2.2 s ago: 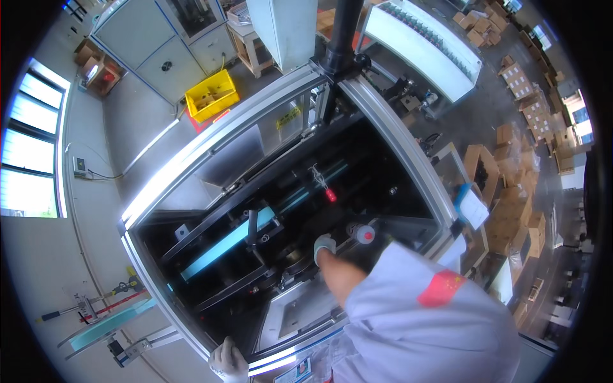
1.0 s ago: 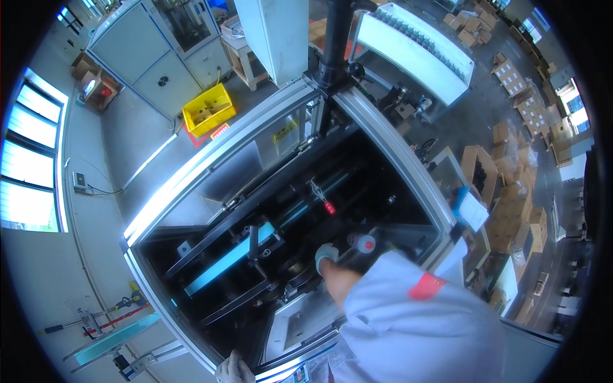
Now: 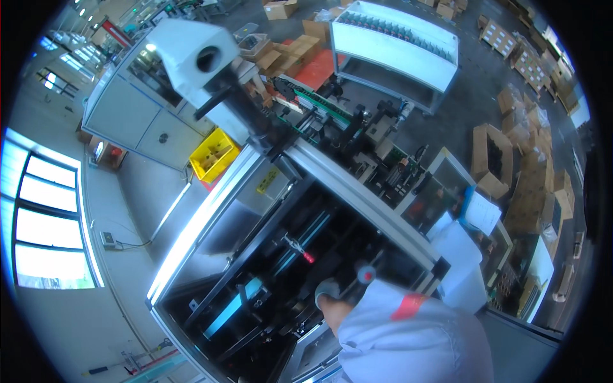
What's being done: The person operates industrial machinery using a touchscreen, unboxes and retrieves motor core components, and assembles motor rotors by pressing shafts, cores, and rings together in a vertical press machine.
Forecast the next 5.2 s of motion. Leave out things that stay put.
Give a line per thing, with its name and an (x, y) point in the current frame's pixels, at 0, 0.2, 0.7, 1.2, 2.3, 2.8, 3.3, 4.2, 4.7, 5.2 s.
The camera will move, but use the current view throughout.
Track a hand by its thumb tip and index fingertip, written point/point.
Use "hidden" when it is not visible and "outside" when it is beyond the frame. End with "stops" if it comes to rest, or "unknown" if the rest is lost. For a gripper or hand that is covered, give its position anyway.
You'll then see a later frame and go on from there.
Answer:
white squeeze bottle with red nozzle: (365, 273) (365, 273) (365, 273) (365, 273) (365, 273) (365, 273) (353, 279) (325, 292) (353, 226) (409, 165)
left hand: outside/(243, 379) outside/(241, 378) outside/(240, 377) outside/(240, 378) outside/(240, 379) outside/(242, 376) (257, 380)/(245, 372) (303, 339)/(274, 317) (376, 325)/(357, 285) (425, 259)/(426, 236)
right hand: (324, 282)/(328, 284) (319, 285)/(323, 287) (313, 285)/(318, 287) (313, 286)/(319, 288) (314, 286)/(322, 287) (332, 269)/(342, 267) (350, 256)/(358, 248) (305, 321)/(307, 299) (357, 321)/(355, 262) (432, 199)/(432, 162)

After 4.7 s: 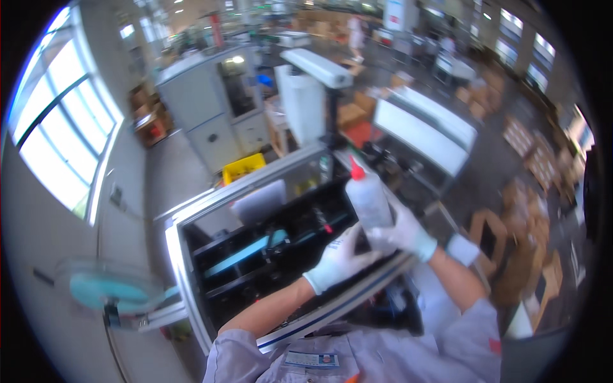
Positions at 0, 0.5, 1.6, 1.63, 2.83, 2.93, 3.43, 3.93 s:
white squeeze bottle with red nozzle: (370, 203) (410, 201) (388, 210) (388, 211) (386, 221) (388, 219) (390, 218) (421, 189)
left hand: (379, 255)/(369, 226) (414, 238)/(416, 222) (418, 231)/(418, 218) (418, 231)/(418, 218) (416, 232)/(418, 218) (416, 232)/(417, 219) (416, 230)/(418, 217) (420, 216)/(409, 183)
right hand: (371, 233)/(374, 197) (422, 214)/(426, 192) (404, 213)/(404, 200) (404, 214)/(404, 200) (402, 223)/(399, 207) (403, 223)/(402, 206) (403, 225)/(404, 206) (424, 195)/(436, 174)

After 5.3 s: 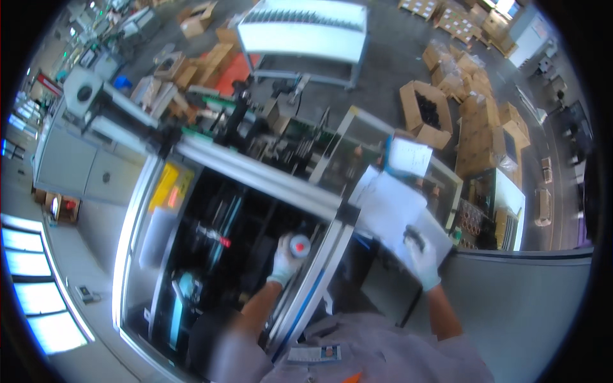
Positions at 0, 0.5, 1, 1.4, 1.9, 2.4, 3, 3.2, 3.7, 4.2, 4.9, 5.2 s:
metal-framed clear machine cover with notebook and blue box: (393, 182) (393, 182) (393, 182) (386, 187) (378, 191) (384, 189) (415, 145) (400, 143) (290, 245) (213, 309) (199, 293) (195, 289)
left hand: (306, 253)/(293, 234) (303, 257)/(288, 236) (241, 209)/(233, 185) (341, 154)/(327, 141) (323, 163)/(307, 155) (331, 146)/(323, 140) (350, 87)/(339, 80) (310, 104)/(301, 95) (176, 329)/(168, 313) outside/(171, 381) (172, 369)/(166, 365) (168, 365)/(163, 361)
right hand: (408, 240)/(408, 229) (411, 237)/(412, 227) (459, 230)/(471, 225) (446, 234)/(457, 232) (441, 229)/(448, 224) (454, 226)/(457, 220) (505, 196)/(507, 188) (505, 173)/(507, 163) (438, 143)/(433, 126) (281, 179)/(273, 161) (243, 166)/(236, 154) (236, 165)/(229, 154)

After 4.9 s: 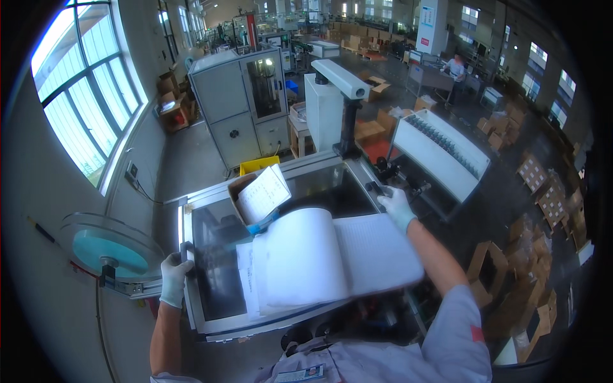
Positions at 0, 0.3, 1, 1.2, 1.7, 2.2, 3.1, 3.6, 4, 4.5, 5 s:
left hand: (188, 262)/(187, 256) (191, 258)/(188, 252) (181, 282)/(176, 270) (184, 282)/(182, 270) (195, 294)/(193, 282) (197, 301)/(193, 289) (211, 309)/(198, 299) (183, 336)/(185, 329) (165, 336)/(169, 332) (155, 309)/(157, 309) (159, 229)/(161, 230)
right hand: (377, 198)/(377, 190) (374, 195)/(373, 187) (428, 240)/(436, 232) (428, 255)/(426, 254) (419, 260)/(417, 251) (413, 251)/(411, 240) (330, 329)/(335, 321) (239, 340)/(239, 336) (168, 292)/(171, 291) (188, 261)/(192, 261) (213, 241)/(216, 240)

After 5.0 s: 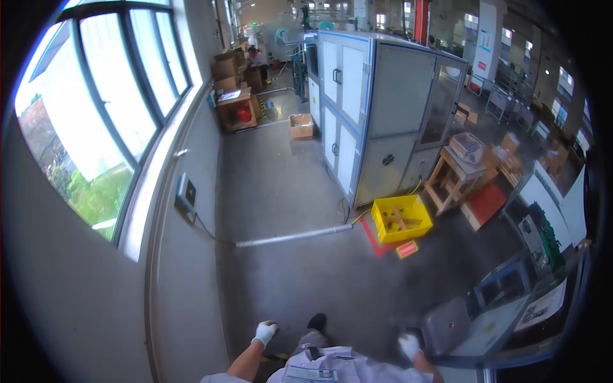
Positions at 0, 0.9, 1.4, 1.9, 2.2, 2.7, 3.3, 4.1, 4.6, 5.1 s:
left hand: (277, 325)/(277, 324) (376, 238)/(374, 240) (409, 214)/(408, 217) (450, 210)/(448, 213) (474, 204)/(473, 206) (498, 200)/(496, 202) (526, 218)/(524, 221) (548, 259)/(547, 259) (545, 273)/(543, 273) (542, 284)/(539, 286)
right hand: (398, 343)/(399, 339) (448, 276)/(446, 280) (443, 292)/(443, 295) (461, 274)/(457, 278) (486, 268)/(483, 270) (484, 303)/(479, 307) (519, 264)/(514, 270) (580, 215)/(584, 215) unknown

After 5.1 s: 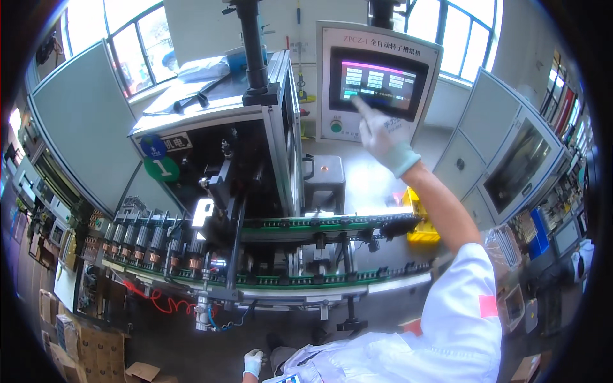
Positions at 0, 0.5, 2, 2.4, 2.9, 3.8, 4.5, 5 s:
left hand: (261, 352)/(261, 350) (217, 323)/(231, 321) (234, 318)/(242, 317) (217, 353)/(222, 353) (191, 366)/(193, 367) (135, 342)/(132, 341) (131, 319)/(127, 314) (134, 319)/(133, 318)
right hand: (365, 120)/(356, 97) (370, 154)/(355, 127) (366, 171)/(363, 150) (324, 193)/(321, 176) (183, 334)/(167, 321) (151, 294)/(153, 283) (162, 312)/(161, 303) (179, 311)/(177, 308)

